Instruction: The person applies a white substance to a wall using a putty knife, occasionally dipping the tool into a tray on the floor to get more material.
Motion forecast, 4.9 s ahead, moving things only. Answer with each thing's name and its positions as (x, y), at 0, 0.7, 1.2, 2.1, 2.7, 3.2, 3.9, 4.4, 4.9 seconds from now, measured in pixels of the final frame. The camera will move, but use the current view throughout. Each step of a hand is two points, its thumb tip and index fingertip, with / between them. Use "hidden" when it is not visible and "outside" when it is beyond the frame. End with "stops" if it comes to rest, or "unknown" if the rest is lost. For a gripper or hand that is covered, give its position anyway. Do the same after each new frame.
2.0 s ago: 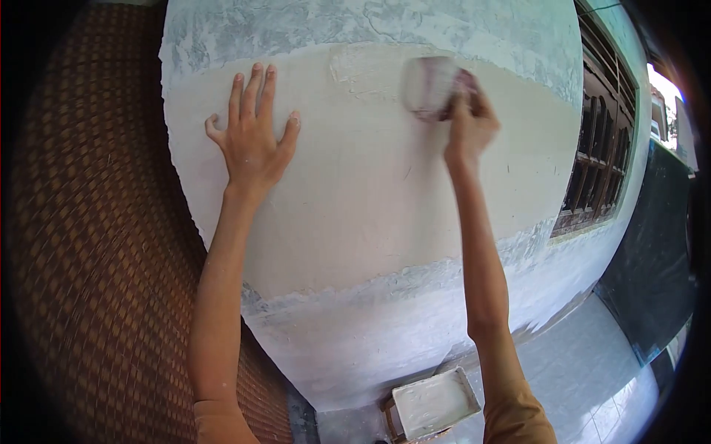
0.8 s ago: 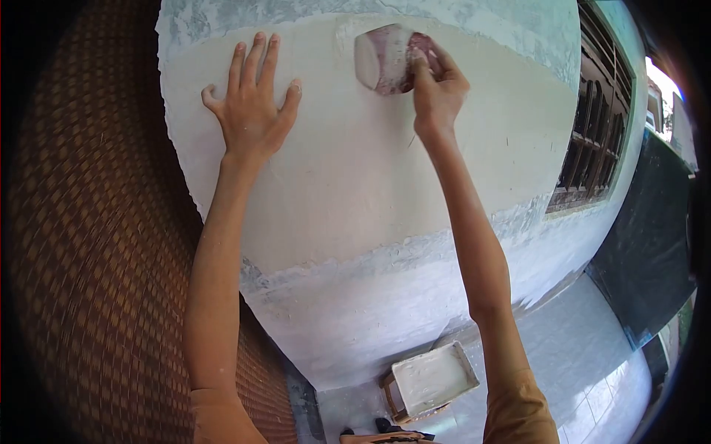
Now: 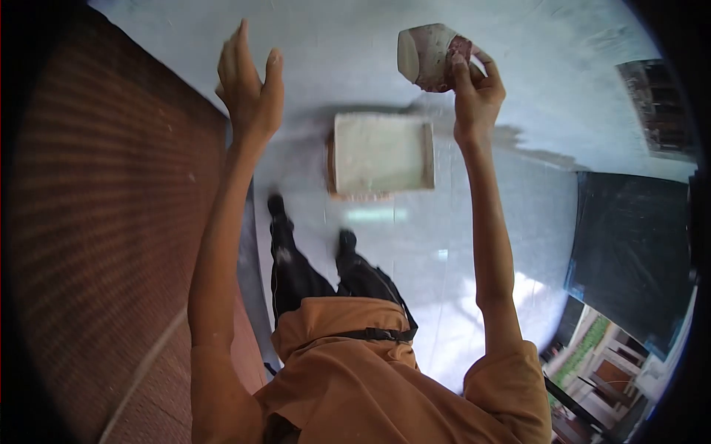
red plastic putty scraper: (431, 57) (359, 180) (352, 185) (373, 170) (441, 101) hidden hidden hidden hidden
left hand: (278, 52)/(246, 22) (327, 188)/(329, 193) (327, 193)/(332, 194) (321, 194)/(324, 195) (323, 115)/(320, 100) unknown
right hand: (458, 57)/(463, 47) (367, 176)/(362, 171) (358, 183)/(353, 179) (378, 162)/(375, 156) (453, 119)/(451, 102) unknown

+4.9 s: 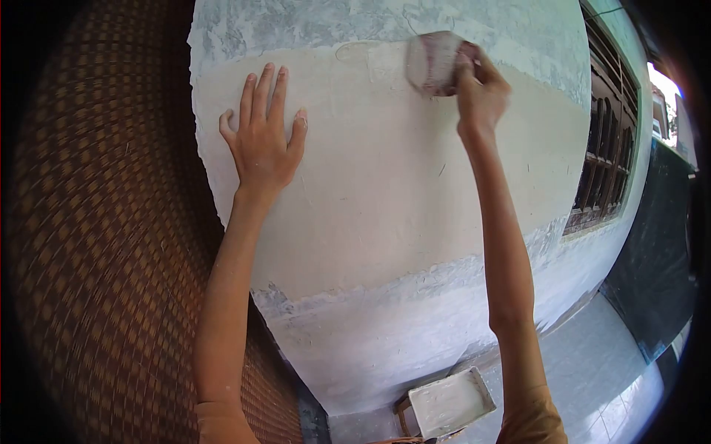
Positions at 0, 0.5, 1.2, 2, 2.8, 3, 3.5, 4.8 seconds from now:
red plastic putty scraper: (439, 63) (400, 51) (392, 46) (403, 66) (379, 56) (391, 48) (386, 63) (421, 49)
right hand: (463, 60)/(471, 49) (434, 44)/(441, 34) (420, 37)/(432, 24) (433, 59)/(442, 46) (419, 47)/(427, 31) (423, 40)/(430, 24) (414, 54)/(422, 43) (442, 44)/(450, 33)

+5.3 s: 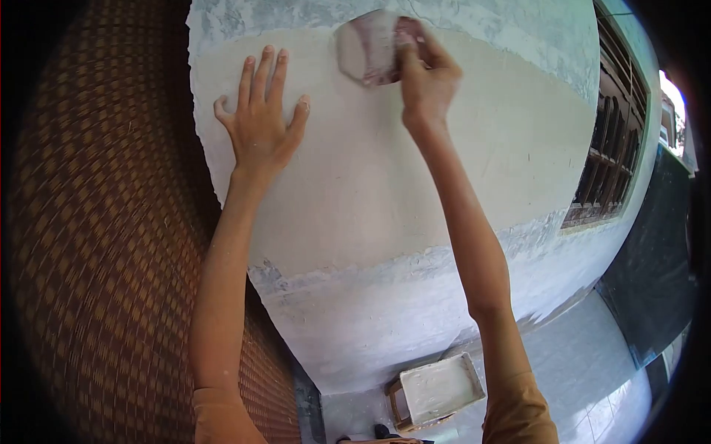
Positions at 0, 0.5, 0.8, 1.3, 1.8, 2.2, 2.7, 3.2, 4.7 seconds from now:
red plastic putty scraper: (375, 48) (381, 54) (481, 126) (447, 361) (428, 409) (423, 414) (424, 416) (446, 387) (332, 72)
left hand: (302, 100)/(286, 54) (305, 99)/(287, 53) (332, 167)/(302, 121) (396, 394)/(383, 387) (405, 422)/(403, 426) (411, 424)/(409, 425) (413, 424)/(412, 426) (405, 422)/(402, 422) (267, 111)/(251, 71)
right hand: (404, 40)/(416, 25) (408, 45)/(414, 36) (510, 127)/(513, 116) (457, 356)/(456, 347) (434, 405)/(430, 403) (428, 410)/(423, 408) (429, 412)/(424, 411) (452, 383)/(447, 381) (362, 111)/(332, 76)

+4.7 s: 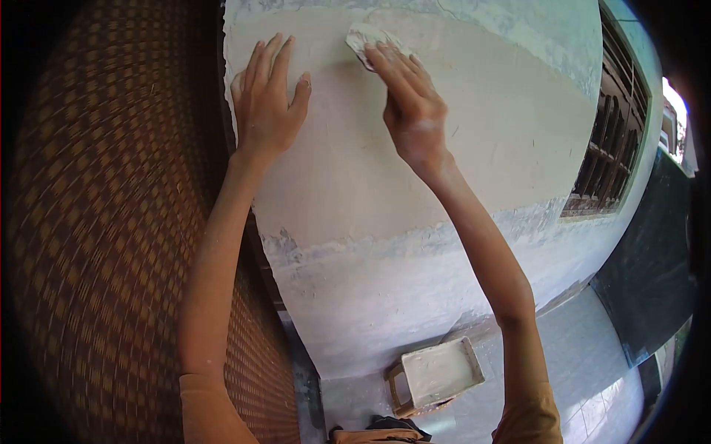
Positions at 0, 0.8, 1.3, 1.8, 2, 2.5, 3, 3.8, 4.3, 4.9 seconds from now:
red plastic putty scraper: (374, 46) (348, 88) (438, 27) (364, 19) (426, 18) (370, 25) (423, 31) (458, 43) (389, 10) (422, 4)
right hand: (396, 83)/(377, 48) (360, 128)/(334, 102) (462, 21)/(468, 11) (389, 10)/outside (449, 14)/(464, 2) (400, 19)/(409, 3) (447, 28)/(457, 18) (474, 42)/(483, 29) (416, 4)/outside outside

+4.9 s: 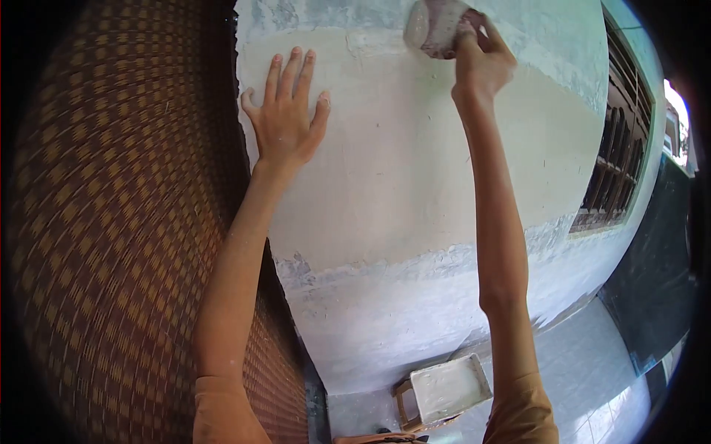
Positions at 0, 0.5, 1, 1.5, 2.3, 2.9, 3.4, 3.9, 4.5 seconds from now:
red plastic putty scraper: (439, 28) (387, 44) (430, 45) (433, 51) (391, 38) (453, 43) (387, 40) (457, 51) (385, 41)
right hand: (463, 22)/(469, 8) (421, 38)/(431, 24) (453, 38)/(464, 28) (462, 54)/(472, 41) (417, 35)/(434, 18) (475, 44)/(485, 32) (415, 35)/(425, 17) (478, 49)/(491, 39) (415, 38)/(425, 23)

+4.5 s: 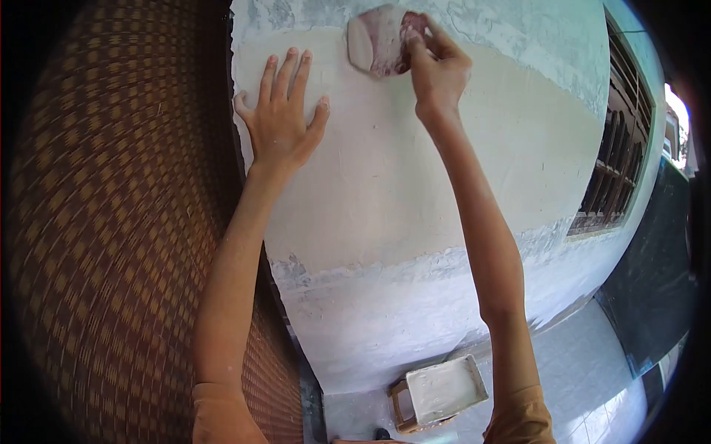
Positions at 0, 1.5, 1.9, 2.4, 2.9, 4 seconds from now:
red plastic putty scraper: (383, 41) (449, 55) (460, 63) (403, 59) (450, 58) (398, 53)
right hand: (413, 38)/(425, 23) (474, 57)/(486, 45) (478, 69)/(490, 52) (431, 60)/(445, 45) (473, 63)/(484, 53) (431, 55)/(443, 40)

